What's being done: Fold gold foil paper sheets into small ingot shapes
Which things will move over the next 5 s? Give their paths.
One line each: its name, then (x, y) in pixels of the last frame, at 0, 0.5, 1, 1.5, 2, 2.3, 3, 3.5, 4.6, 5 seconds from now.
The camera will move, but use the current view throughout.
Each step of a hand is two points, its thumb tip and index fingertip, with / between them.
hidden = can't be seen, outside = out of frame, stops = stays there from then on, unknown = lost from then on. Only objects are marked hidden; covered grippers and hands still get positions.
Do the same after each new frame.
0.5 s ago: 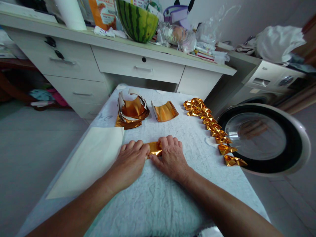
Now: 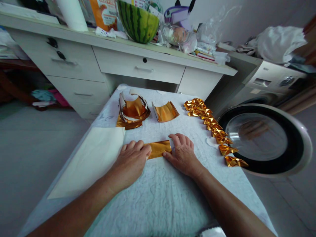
gold foil paper sheet with white backing: (157, 149) (157, 150) (157, 149) (157, 149) (157, 149) (158, 149) (158, 149) (160, 144) (153, 143) (157, 141)
left hand: (146, 155)/(148, 157) (146, 154)/(148, 157) (152, 154)/(148, 155) (144, 156)/(150, 153) (142, 157)/(149, 153) (142, 157)/(146, 156) (149, 154)/(148, 153) (150, 144)/(149, 147) (164, 157)/(156, 144) (150, 144)/(149, 143)
right hand: (164, 152)/(168, 137) (173, 149)/(173, 134) (158, 153)/(163, 135) (165, 153)/(165, 132) (175, 150)/(170, 133) (170, 151)/(168, 143) (169, 149)/(169, 150) (168, 148)/(169, 150) (166, 157)/(156, 143) (168, 149)/(162, 142)

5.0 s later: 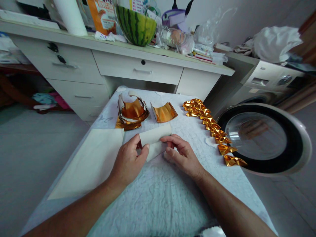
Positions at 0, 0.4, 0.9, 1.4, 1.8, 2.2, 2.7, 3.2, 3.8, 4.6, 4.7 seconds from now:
left hand: (149, 144)/(148, 144) (148, 142)/(150, 139) (145, 142)/(139, 135) (147, 143)/(148, 142) (148, 143)/(148, 141) (150, 146)/(150, 141) (152, 149)/(152, 138) (151, 148)/(152, 141) (156, 151)/(154, 142) (151, 145)/(147, 147) (151, 145)/(147, 148)
right hand: (166, 148)/(161, 142) (171, 138)/(173, 140) (171, 140)/(171, 141) (171, 145)/(169, 142) (168, 155)/(164, 149) (171, 152)/(165, 150) (169, 157)/(163, 149) (167, 151)/(167, 151) (171, 143)/(175, 144) (170, 143)/(173, 131) (170, 143)/(170, 136)

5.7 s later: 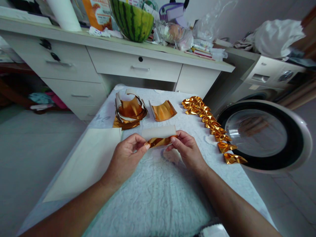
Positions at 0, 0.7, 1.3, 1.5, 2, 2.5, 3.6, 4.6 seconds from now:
left hand: (150, 144)/(146, 147) (151, 145)/(145, 149) (152, 147)/(149, 141) (151, 143)/(148, 148) (151, 145)/(144, 145) (151, 145)/(146, 134) (153, 145)/(149, 135) (152, 145)/(147, 141)
right hand: (170, 138)/(171, 140) (166, 143)/(170, 142) stops

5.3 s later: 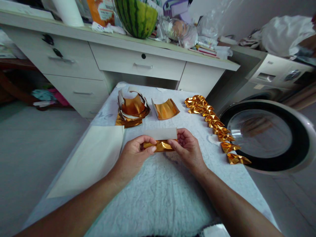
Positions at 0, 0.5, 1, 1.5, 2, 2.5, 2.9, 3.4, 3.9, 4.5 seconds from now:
left hand: (156, 147)/(155, 144) (154, 144)/(152, 142) (155, 145)/(154, 143) (154, 145)/(150, 146) (153, 145)/(149, 142) (151, 145)/(150, 143) (149, 147)/(152, 146) (161, 156)/(168, 152) (168, 169)/(171, 152) (167, 170)/(171, 153)
right hand: (167, 142)/(171, 136) (168, 142)/(171, 143) (169, 139)/(173, 144) (166, 143)/(172, 149) (168, 144)/(172, 149) (172, 138)/(172, 144) (171, 141)/(171, 145) (172, 143)/(170, 146) (171, 143)/(171, 146) (178, 140)/(175, 137)

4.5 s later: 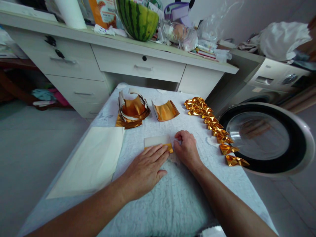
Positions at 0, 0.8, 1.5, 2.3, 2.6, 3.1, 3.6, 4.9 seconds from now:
left hand: (166, 172)/(171, 154) (155, 149)/(158, 147) (153, 147)/(154, 150) (153, 147)/(153, 149) (153, 147)/(153, 150) (154, 150)/(160, 151) (155, 150)/(155, 151) (155, 158)/(161, 156)
right hand: (177, 141)/(175, 139) (169, 148)/(163, 145) (169, 146)/(168, 145) (169, 147)/(167, 148) (169, 146)/(167, 148) (163, 148)/(167, 147) (159, 147)/(166, 147) (166, 150)/(162, 152)

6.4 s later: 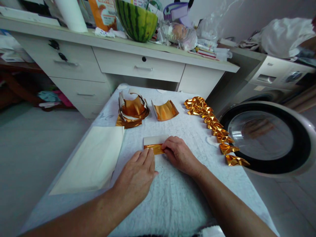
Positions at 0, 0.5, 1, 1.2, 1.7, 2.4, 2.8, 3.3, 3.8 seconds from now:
gold foil paper sheet with white backing: (156, 145) (156, 145) (159, 147) (159, 145) (157, 150) (160, 151) stops
left hand: (155, 169)/(154, 155) (154, 160)/(153, 158) (152, 150)/(155, 152) (153, 147)/(155, 150) (152, 146)/(152, 149) (160, 156)/(158, 160) (158, 154)/(158, 159) (158, 151)/(157, 156) (156, 152)/(156, 157)

